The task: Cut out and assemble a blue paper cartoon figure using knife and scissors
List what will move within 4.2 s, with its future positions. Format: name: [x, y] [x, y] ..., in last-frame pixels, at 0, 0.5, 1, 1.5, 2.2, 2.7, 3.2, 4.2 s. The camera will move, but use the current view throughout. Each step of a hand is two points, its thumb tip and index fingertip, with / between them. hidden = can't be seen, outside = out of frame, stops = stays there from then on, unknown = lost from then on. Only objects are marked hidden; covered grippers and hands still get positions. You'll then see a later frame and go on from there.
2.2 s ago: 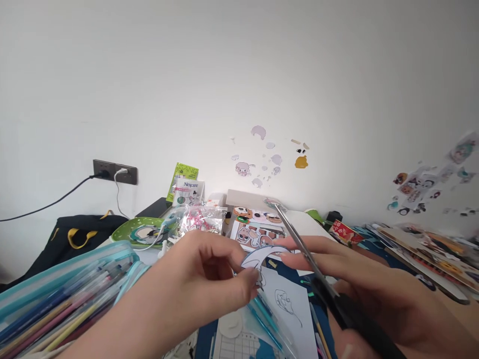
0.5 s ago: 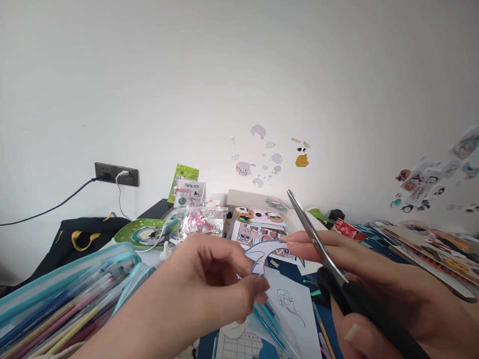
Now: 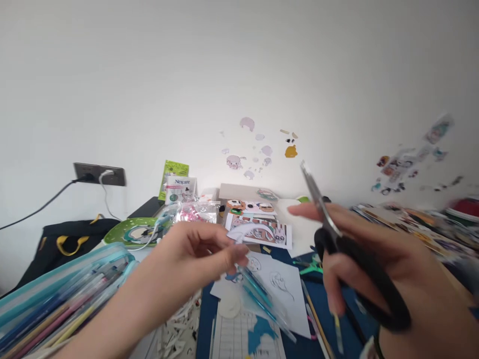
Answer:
black-handled scissors: [335, 237] [342, 321] hidden hidden hidden hidden hidden [320, 336]
curved white paper template: [249, 229] [246, 226] [253, 256] [224, 225] [237, 229] [235, 229] [238, 229] [269, 235]
left hand: [250, 249]/[241, 271] [245, 250]/[227, 276] [245, 277]/[241, 290] [227, 246]/[218, 256] [243, 249]/[235, 259] [238, 236]/[234, 260] [242, 227]/[239, 260] [230, 221]/[231, 247]
right hand: [307, 251]/[295, 213] [342, 324]/[341, 331] [295, 271]/[284, 257] [238, 228]/[224, 221] [248, 226]/[239, 228] [248, 227]/[236, 230] [251, 228]/[243, 239] [273, 240]/[274, 245]

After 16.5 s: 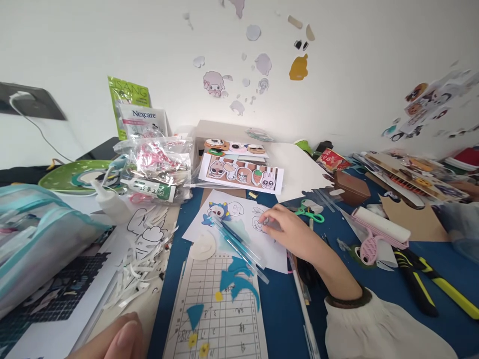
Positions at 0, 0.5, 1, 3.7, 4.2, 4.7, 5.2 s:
curved white paper template: [259, 214] [259, 214] [259, 214] [259, 214] [261, 215] [255, 220] [213, 271]
right hand: [267, 224]/[262, 227] [269, 218]/[269, 224] [255, 232]/[257, 232] [259, 212]/[255, 213] [265, 208]/[261, 212] [254, 219]/[246, 222] [218, 307]/[195, 304]

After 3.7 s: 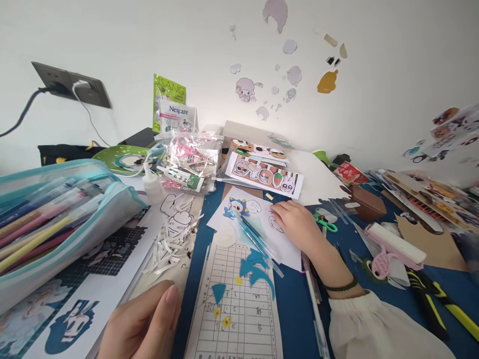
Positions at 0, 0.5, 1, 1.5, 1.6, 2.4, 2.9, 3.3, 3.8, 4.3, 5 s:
curved white paper template: [274, 215] [275, 216] [276, 217] [237, 255] [233, 255] [238, 260] [239, 253] [240, 262] [239, 265] [222, 259] [218, 264]
right hand: [275, 212]/[270, 213] [281, 209]/[277, 213] [279, 215]/[271, 216] [250, 282]/[227, 278] [246, 282]/[227, 279] [250, 252]/[251, 265] [251, 251]/[254, 266] [247, 255]/[249, 269] [246, 258]/[247, 273] [246, 267]/[241, 275] [246, 277]/[245, 287]

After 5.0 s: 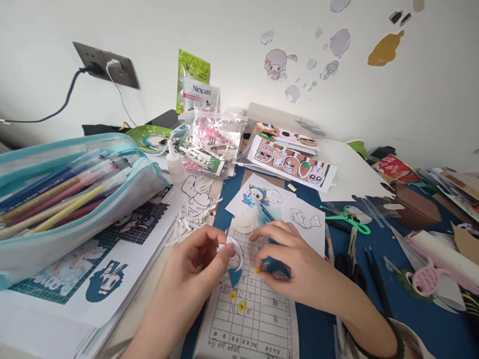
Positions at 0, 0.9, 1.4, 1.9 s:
curved white paper template: [237, 249] [250, 253] [257, 257] [260, 259]
small yellow paper piece: [257, 269] [277, 240] [267, 247] [261, 248]
left hand: [232, 241]/[226, 251] [249, 251]/[248, 245] [256, 258]/[260, 251] [262, 254]/[264, 254]
right hand: [263, 266]/[262, 276] [272, 238]/[269, 237] [265, 245]/[268, 243] [260, 248]/[267, 248]

